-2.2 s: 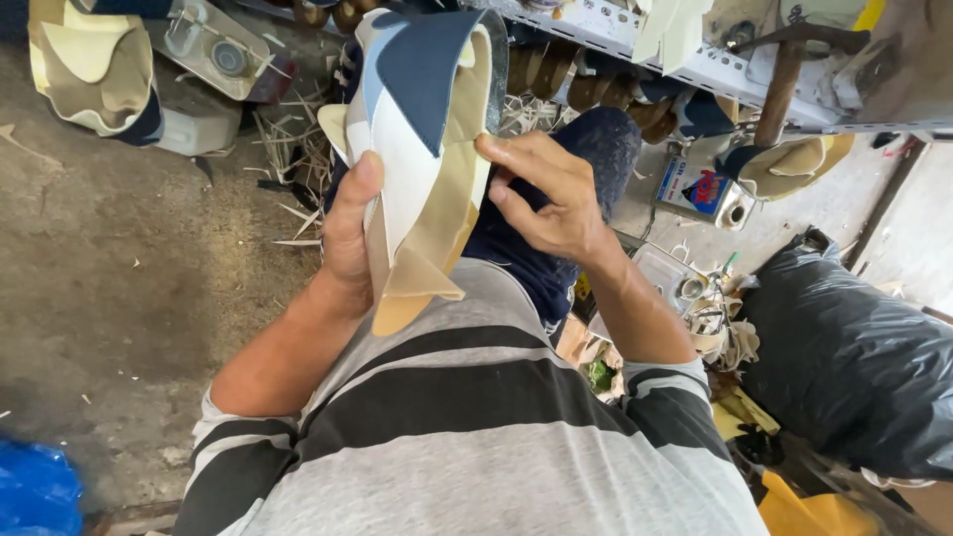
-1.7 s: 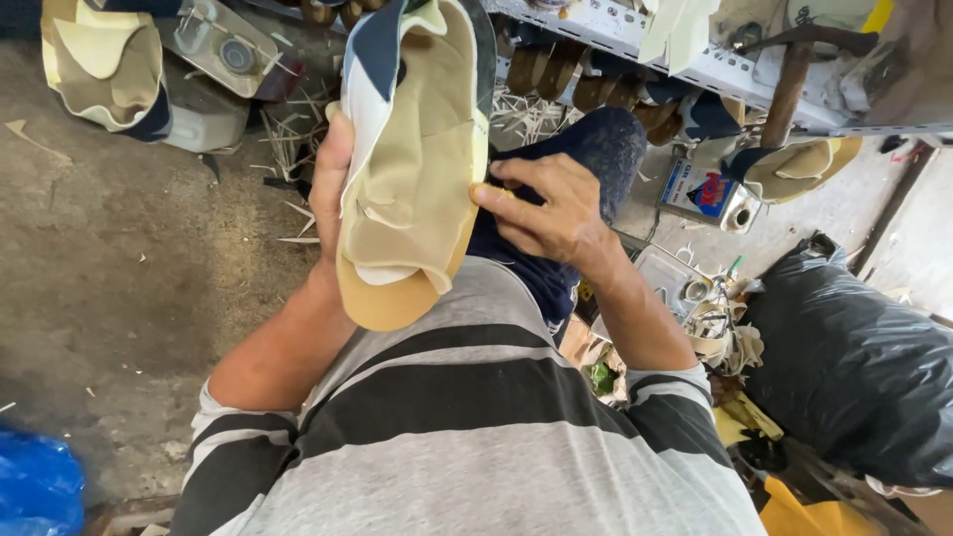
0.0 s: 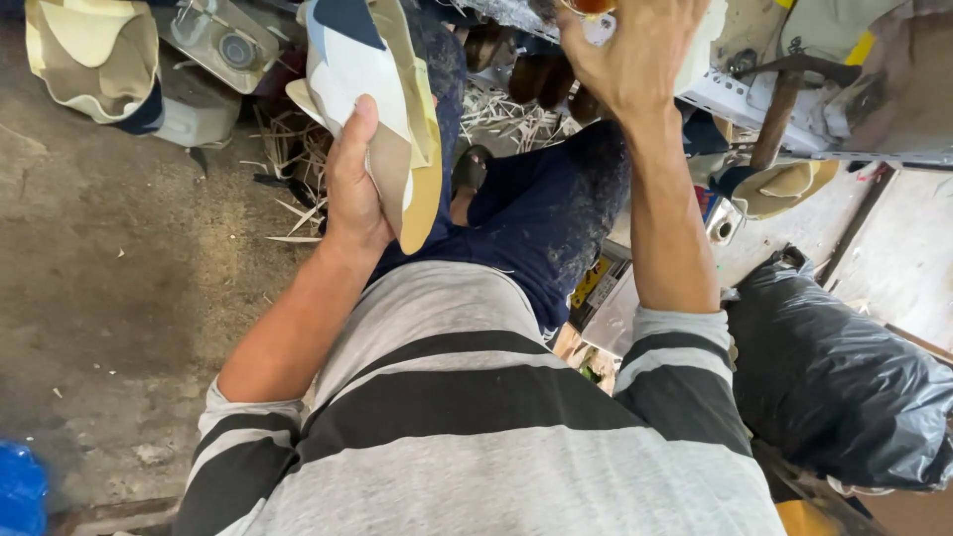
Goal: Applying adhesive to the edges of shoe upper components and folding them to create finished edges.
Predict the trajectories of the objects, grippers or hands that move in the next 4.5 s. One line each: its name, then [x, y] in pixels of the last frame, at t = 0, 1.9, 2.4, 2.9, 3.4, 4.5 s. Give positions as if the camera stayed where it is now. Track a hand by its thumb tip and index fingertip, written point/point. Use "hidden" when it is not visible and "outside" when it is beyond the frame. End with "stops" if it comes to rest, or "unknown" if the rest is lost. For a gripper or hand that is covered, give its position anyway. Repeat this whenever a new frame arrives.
navy and white shoe upper with beige lining: [372, 107] [352, 74] [411, 116] [324, 135] hidden [469, 164]
left hand: [365, 102]/[402, 77] [327, 77]/[382, 43] [360, 110]/[464, 73] [288, 179]/[382, 40] unknown

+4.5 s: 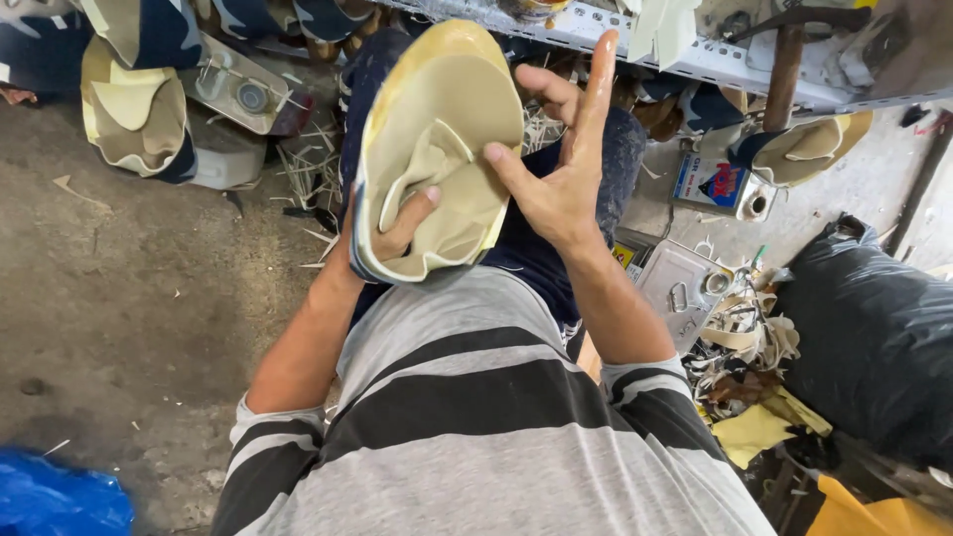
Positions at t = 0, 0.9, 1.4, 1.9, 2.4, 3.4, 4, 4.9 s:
navy and white shoe upper with beige lining: [436, 156] [385, 123] [397, 165] [365, 183] [351, 175] [340, 189] [390, 173] [360, 152]
left hand: [436, 186]/[440, 151] [385, 148]/[367, 113] [391, 187]/[378, 116] [408, 219]/[406, 155] [394, 209]/[367, 148] [378, 192]/[302, 158] [401, 192]/[406, 128] [351, 151]/[344, 103]

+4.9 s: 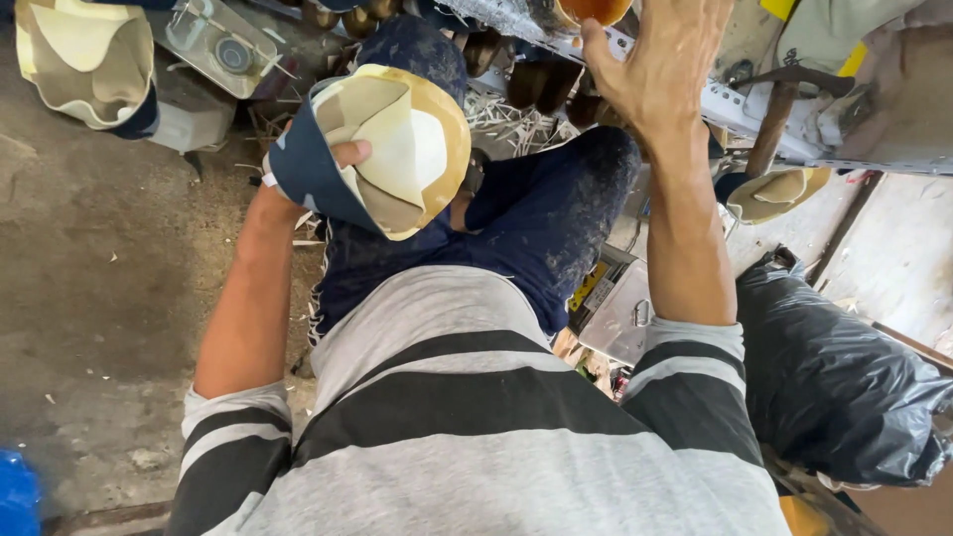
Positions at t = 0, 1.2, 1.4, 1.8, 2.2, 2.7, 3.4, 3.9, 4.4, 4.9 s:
navy and white shoe upper with beige lining: [372, 149] [363, 142] [362, 148] [363, 141] [356, 133] [336, 97] [335, 116] [342, 134] [370, 134] [365, 130]
left hand: [364, 148]/[359, 93] [363, 131]/[374, 85] [354, 137]/[361, 98] [355, 134]/[350, 75] [350, 125]/[333, 65] [340, 110]/[324, 54] [345, 117]/[329, 63] [354, 114]/[337, 59] [360, 142]/[351, 99] [350, 144]/[339, 115]
right hand: [581, 30]/outside [436, 192]/[398, 137] [453, 206]/[421, 188] unknown

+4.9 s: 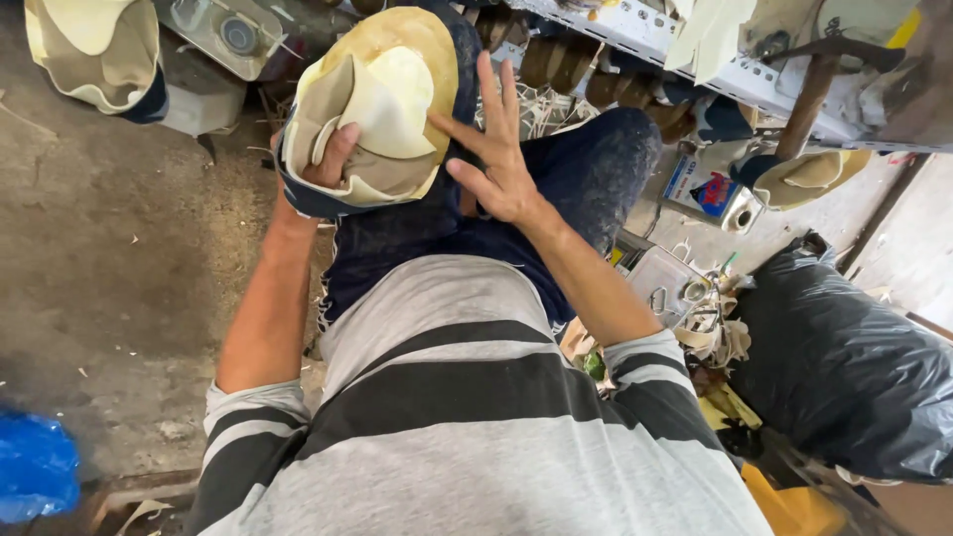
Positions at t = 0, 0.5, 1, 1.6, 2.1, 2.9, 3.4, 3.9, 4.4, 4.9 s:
navy and white shoe upper with beige lining: [369, 113] [364, 113] [394, 125] [382, 112] [386, 112] [381, 111] [385, 116] [389, 117] [391, 116] [381, 116]
left hand: [354, 127]/[343, 97] [354, 127]/[338, 81] [388, 116]/[396, 67] [376, 95]/[374, 52] [377, 87]/[379, 44] [380, 91]/[389, 55] [385, 94]/[392, 50] [390, 100]/[400, 54] [397, 99]/[405, 54] [392, 103]/[400, 61]
right hand: [444, 169]/[429, 120] [455, 149]/[437, 109] [561, 78]/outside [546, 82]/[607, 13] outside [432, 175]/[409, 128] [496, 176]/[476, 141] unknown

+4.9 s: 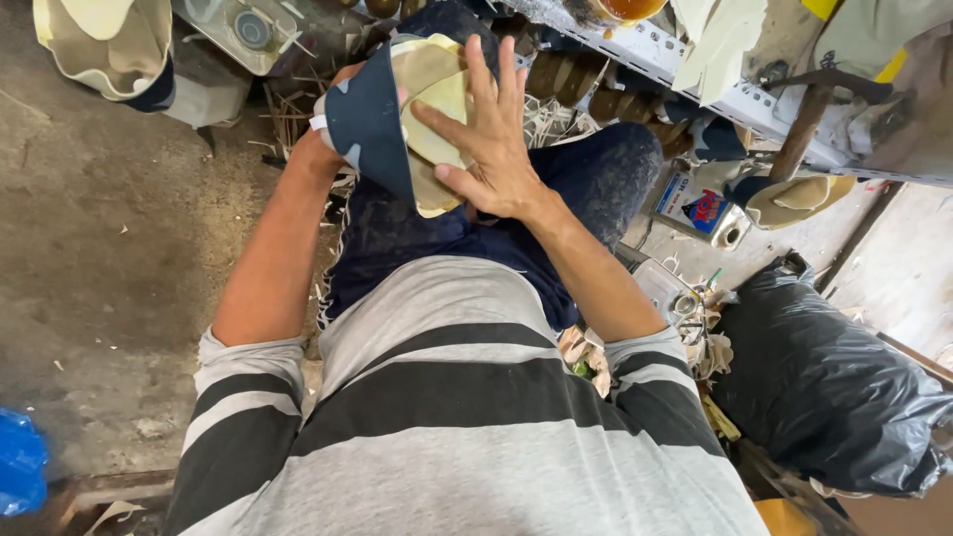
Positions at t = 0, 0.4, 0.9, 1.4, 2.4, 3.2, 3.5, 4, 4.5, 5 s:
left hand: [412, 110]/[420, 69] [403, 114]/[413, 74] [400, 110]/[410, 70] [400, 104]/[411, 66] [399, 102]/[411, 69] [395, 88]/[406, 55] [396, 88]/[408, 55] [390, 98]/[403, 65] [392, 127]/[406, 95] [317, 139]/[328, 102]
right hand: [433, 167]/[412, 103] [435, 179]/[405, 141] [588, 77]/[617, 4] unknown

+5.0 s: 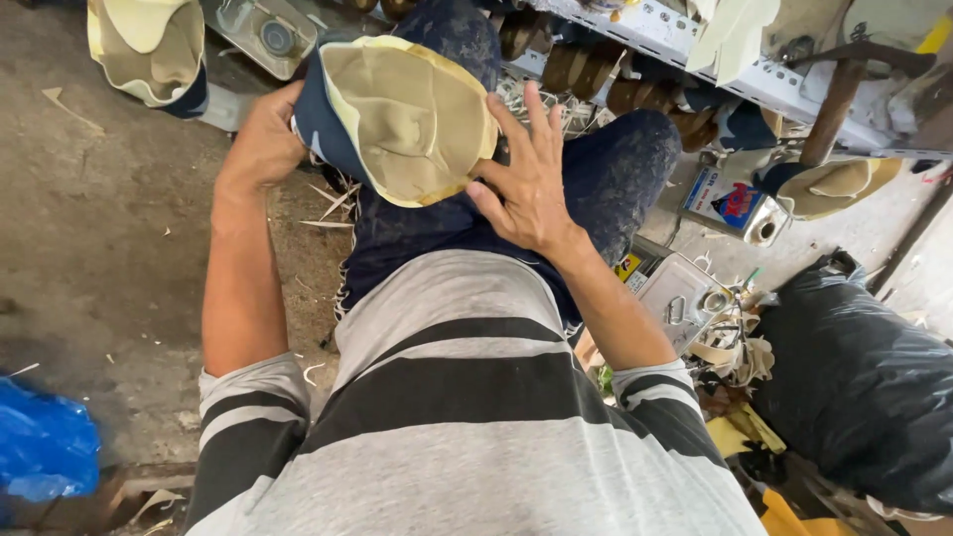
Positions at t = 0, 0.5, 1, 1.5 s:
navy and white shoe upper with beige lining: [395, 119] [406, 110] [406, 103] [412, 111]
left hand: [330, 132]/[340, 96] [328, 69]/[318, 51] [366, 73]/[329, 33] [329, 82]/[325, 38]
right hand: [468, 185]/[463, 175] [431, 172]/[416, 136] [397, 134]/[367, 92] [407, 134]/[369, 101]

